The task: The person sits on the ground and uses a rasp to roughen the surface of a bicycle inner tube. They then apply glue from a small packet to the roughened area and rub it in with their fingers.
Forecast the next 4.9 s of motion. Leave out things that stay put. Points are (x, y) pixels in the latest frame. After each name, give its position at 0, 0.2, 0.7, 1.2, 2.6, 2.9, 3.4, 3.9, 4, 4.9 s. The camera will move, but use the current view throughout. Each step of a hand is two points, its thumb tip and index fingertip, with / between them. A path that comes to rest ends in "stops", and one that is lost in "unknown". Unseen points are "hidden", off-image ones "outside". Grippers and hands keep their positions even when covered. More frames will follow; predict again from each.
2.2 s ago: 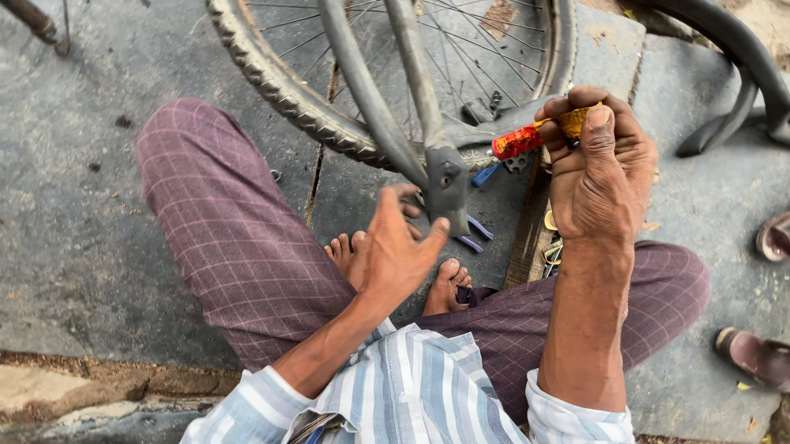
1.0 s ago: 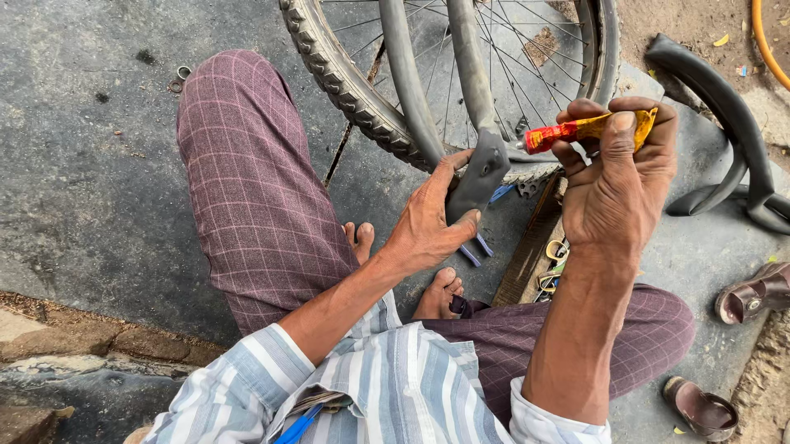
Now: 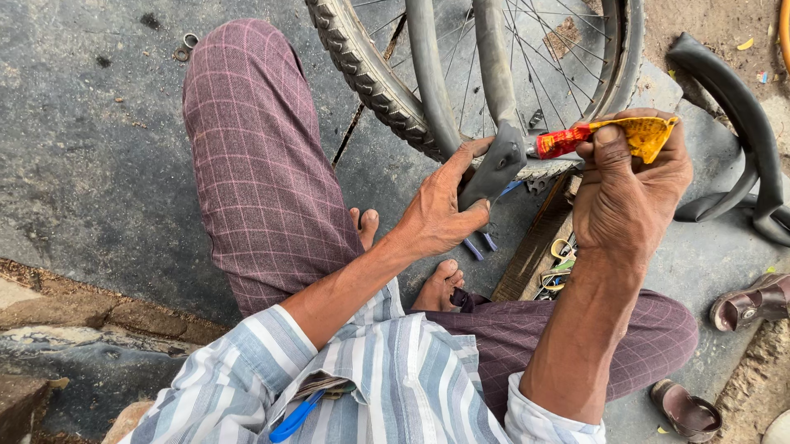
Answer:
red and yellow glue tube: (597, 133) (596, 132) (592, 131) (589, 132) (579, 136) (576, 136) (563, 148) (556, 147) (552, 146) (571, 145)
grey bicycle inner tube: (509, 133) (510, 133) (512, 134) (514, 133) (509, 132) (506, 126) (503, 119) stops
left hand: (482, 207)/(491, 141) (484, 208)/(493, 141) (485, 208)/(496, 141) (486, 209)/(498, 142) (485, 207)/(492, 139) (484, 202)/(490, 135) (487, 194)/(502, 166) (488, 192)/(501, 165) (490, 193)/(501, 168) (491, 194)/(509, 154)
right hand: (608, 126)/(628, 116) (610, 123)/(635, 114) (604, 123)/(627, 113) (601, 125)/(625, 114) (583, 137)/(601, 126) (567, 143)/(591, 127) (556, 141)/(579, 151) (549, 143)/(569, 155) (546, 141)/(570, 146) (571, 142)/(587, 149)

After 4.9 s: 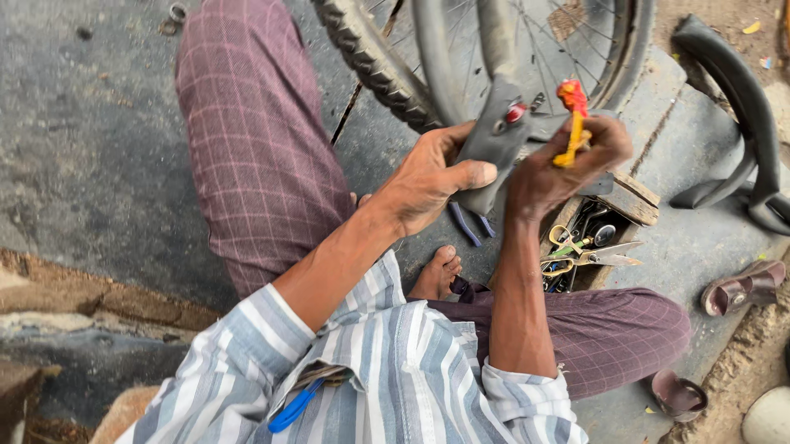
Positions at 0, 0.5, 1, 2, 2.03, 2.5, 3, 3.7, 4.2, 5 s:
red and yellow glue tube: (575, 121) (584, 222) (643, 242) stops
grey bicycle inner tube: (505, 94) (536, 102) (537, 105) (529, 119) (533, 115) (529, 108) (524, 101) (515, 110) stops
left hand: (491, 174)/(510, 132) (521, 194)/(531, 126) (504, 186)/(526, 153) (495, 194)/(522, 150) (495, 194)/(521, 151) (494, 194)/(516, 158) (488, 191)/(509, 155) (487, 195)/(506, 154) (484, 198)/(501, 161) (485, 199)/(502, 160)
right hand: (575, 117)/(592, 125) (598, 213)/(608, 227) (597, 208)/(695, 162) (555, 188)/(576, 135) (556, 186)/(577, 134) (544, 191)/(580, 128) (537, 205)/(569, 153) (534, 198)/(581, 142) (531, 192)/(543, 133) (528, 180)/(571, 124)

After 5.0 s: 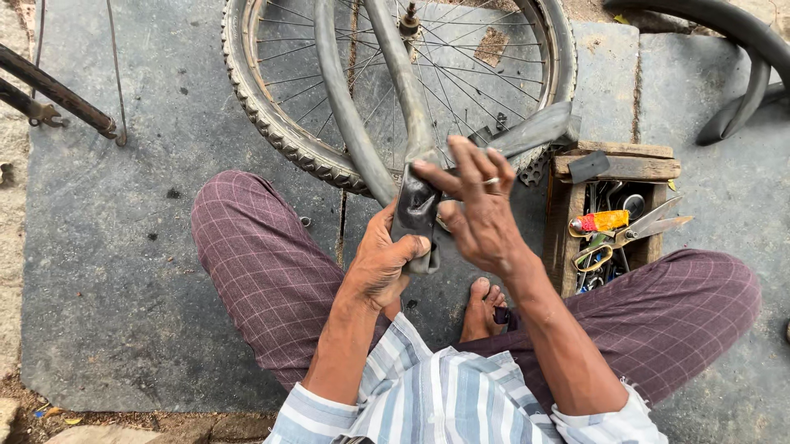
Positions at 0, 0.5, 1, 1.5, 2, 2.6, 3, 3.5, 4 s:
red and yellow glue tube: (602, 221) (602, 221) (602, 221) (602, 221) (602, 221) (591, 201) (595, 184) (597, 205) (597, 205)
grey bicycle inner tube: (421, 158) (418, 162) (421, 161) (417, 164) (402, 156) (413, 157) (419, 159) (432, 168) (420, 169)
left hand: (428, 242)/(433, 201) (426, 238)/(428, 203) (426, 243)/(432, 207) (422, 239)/(426, 199) (419, 232)/(412, 181) (427, 244)/(425, 210) (421, 229)/(424, 211) (424, 242)/(428, 213) (414, 239)/(416, 211)
right hand: (442, 214)/(451, 154) (448, 228)/(445, 172) (440, 216)/(451, 151) (462, 228)/(478, 168) (643, 156)/(659, 137) (603, 201)/(640, 215) (602, 192)/(626, 208) (481, 143)/(477, 174) (433, 140)/(439, 154)

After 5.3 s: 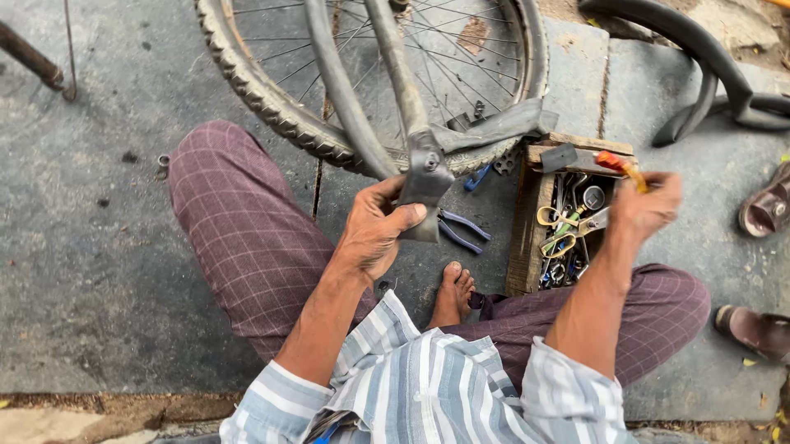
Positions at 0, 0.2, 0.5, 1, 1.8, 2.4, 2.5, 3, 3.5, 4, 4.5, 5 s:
red and yellow glue tube: (623, 168) (631, 146) (515, 150) (479, 170) (473, 164) (470, 160) (470, 161) (468, 161) (465, 165) (465, 167) (535, 151) (449, 179)
grey bicycle inner tube: (421, 138) (426, 143) (416, 138) (413, 144) (409, 146) (407, 145) (407, 145) (405, 143) (403, 143) (403, 141) (412, 145) (398, 156)
left hand: (421, 214)/(427, 184) (426, 215)/(433, 181) (418, 210)/(428, 179) (419, 209)/(429, 183) (414, 209)/(425, 180) (413, 210)/(424, 178) (413, 210)/(424, 177) (413, 208)/(423, 176) (411, 206)/(420, 176) (411, 207)/(421, 181) (419, 212)/(422, 185) (433, 213)/(408, 163)
right hand: (627, 182)/(638, 179) (635, 147)/(654, 147) (517, 149)/(545, 137) (470, 165)/(492, 153) (460, 164)/(488, 154) (455, 163)/(485, 151) (455, 165)/(484, 150) (456, 163)/(483, 151) (452, 169)/(474, 149) (454, 170)/(474, 156) (572, 150)/(569, 118) (501, 169)/(471, 154)

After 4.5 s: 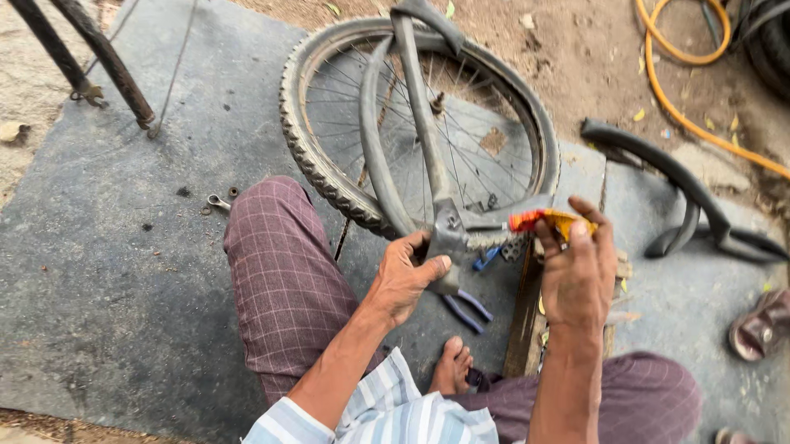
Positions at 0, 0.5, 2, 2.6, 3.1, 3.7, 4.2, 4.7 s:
red and yellow glue tube: (551, 220) (478, 234) (499, 227) (465, 225) (462, 221) (458, 221) (452, 233) (565, 263)
grey bicycle inner tube: (446, 207) (439, 213) (431, 215) (424, 211) stops
left hand: (448, 263)/(450, 241) (465, 262)/(444, 220) (440, 277)/(412, 212) (422, 247)/(438, 253) (430, 245)/(440, 247) (434, 245)/(436, 245) (428, 251)/(432, 250) (423, 272)/(396, 220)
right hand: (579, 222)/(575, 199) (522, 232)/(496, 219) (509, 228)/(520, 217) (471, 222)/(476, 208) (472, 260)/(494, 232) (464, 268)/(479, 232) (492, 235)/(572, 196) (582, 276)/(662, 275)

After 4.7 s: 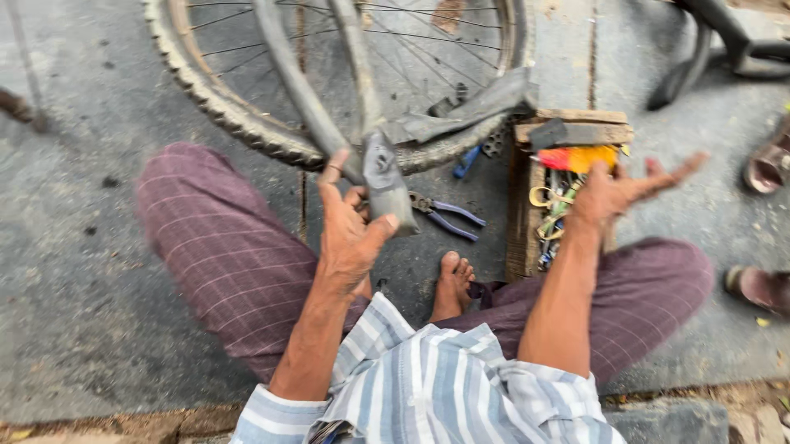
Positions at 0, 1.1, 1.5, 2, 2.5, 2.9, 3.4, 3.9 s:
red and yellow glue tube: (575, 158) (559, 188) stops
left hand: (390, 219)/(352, 161) (392, 217)/(396, 202) (391, 218)/(395, 201) (391, 220)/(394, 200) (392, 222)/(397, 201) (390, 219)/(393, 196) (388, 223)/(391, 200) (387, 222)/(391, 205)
right hand: (597, 170)/(697, 153) (405, 232)/(424, 193) (397, 224)/(402, 183) (402, 231)/(408, 182) (404, 234)/(409, 178) (411, 227)/(418, 173) (407, 229)/(401, 178) (389, 233)/(390, 181)

